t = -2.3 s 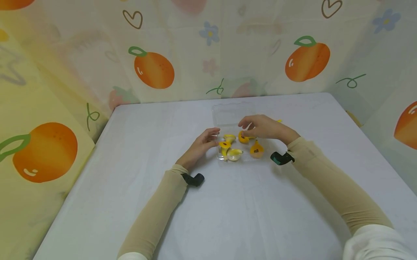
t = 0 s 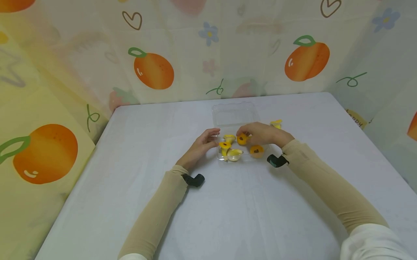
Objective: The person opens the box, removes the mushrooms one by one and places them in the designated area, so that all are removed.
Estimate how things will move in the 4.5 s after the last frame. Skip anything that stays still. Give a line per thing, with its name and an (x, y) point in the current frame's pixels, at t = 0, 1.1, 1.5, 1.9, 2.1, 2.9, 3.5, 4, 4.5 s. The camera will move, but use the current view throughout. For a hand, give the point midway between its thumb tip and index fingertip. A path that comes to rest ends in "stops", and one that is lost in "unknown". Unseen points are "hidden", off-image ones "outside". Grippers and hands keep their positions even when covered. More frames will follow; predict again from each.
yellow toy mushroom: (243, 139) (240, 138) (239, 136) (239, 134) (239, 132) (241, 127) (242, 124) (245, 119) (250, 114)
right hand: (238, 139) (236, 140) (235, 138) (234, 135) (234, 133) (235, 129) (236, 126) (240, 122) (245, 116)

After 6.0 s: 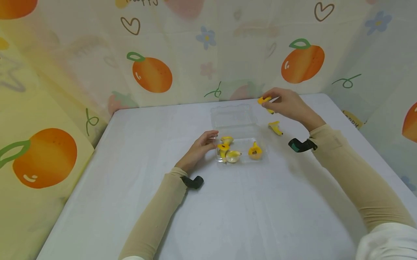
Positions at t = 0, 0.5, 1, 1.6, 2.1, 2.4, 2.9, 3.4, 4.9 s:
yellow toy mushroom: (265, 102) (270, 99) (277, 98) (283, 97) (288, 97) (291, 98) (296, 102) (297, 106) (296, 118)
right hand: (258, 102) (263, 99) (270, 97) (275, 96) (280, 96) (283, 96) (288, 98) (289, 103) (288, 115)

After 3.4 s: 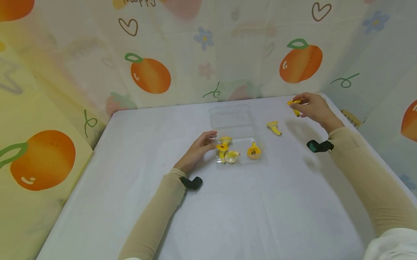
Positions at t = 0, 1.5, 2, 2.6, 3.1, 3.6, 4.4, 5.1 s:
yellow toy mushroom: (295, 106) (295, 117) (296, 121) (296, 124) stops
right hand: (287, 103) (287, 115) (289, 118) (289, 121) (288, 121) (288, 122) (292, 120) (297, 113)

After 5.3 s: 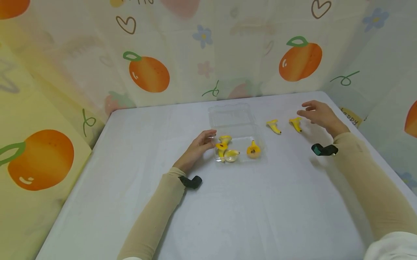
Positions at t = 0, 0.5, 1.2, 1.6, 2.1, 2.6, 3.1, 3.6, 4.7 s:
right hand: (295, 109) (290, 102) (283, 96) (276, 95) (267, 95) (260, 96) (254, 95) (246, 97) (238, 105)

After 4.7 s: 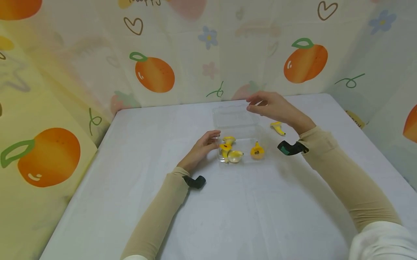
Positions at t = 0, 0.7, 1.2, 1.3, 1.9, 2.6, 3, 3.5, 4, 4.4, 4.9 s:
right hand: (243, 106) (238, 113) (236, 117) (236, 118) (231, 124) (227, 132) (227, 136) (226, 142) (226, 147) (227, 150) (228, 151)

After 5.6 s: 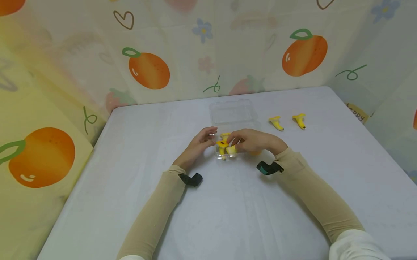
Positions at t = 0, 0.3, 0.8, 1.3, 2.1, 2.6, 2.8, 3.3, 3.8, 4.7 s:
yellow toy mushroom: (232, 149) (233, 148) (234, 146) (232, 140) (234, 132) (244, 121) (247, 117) (254, 110) (263, 105) (278, 98)
right hand: (228, 146) (229, 146) (230, 144) (229, 136) (231, 128) (240, 120) (243, 115) (251, 108) (259, 103) (274, 96)

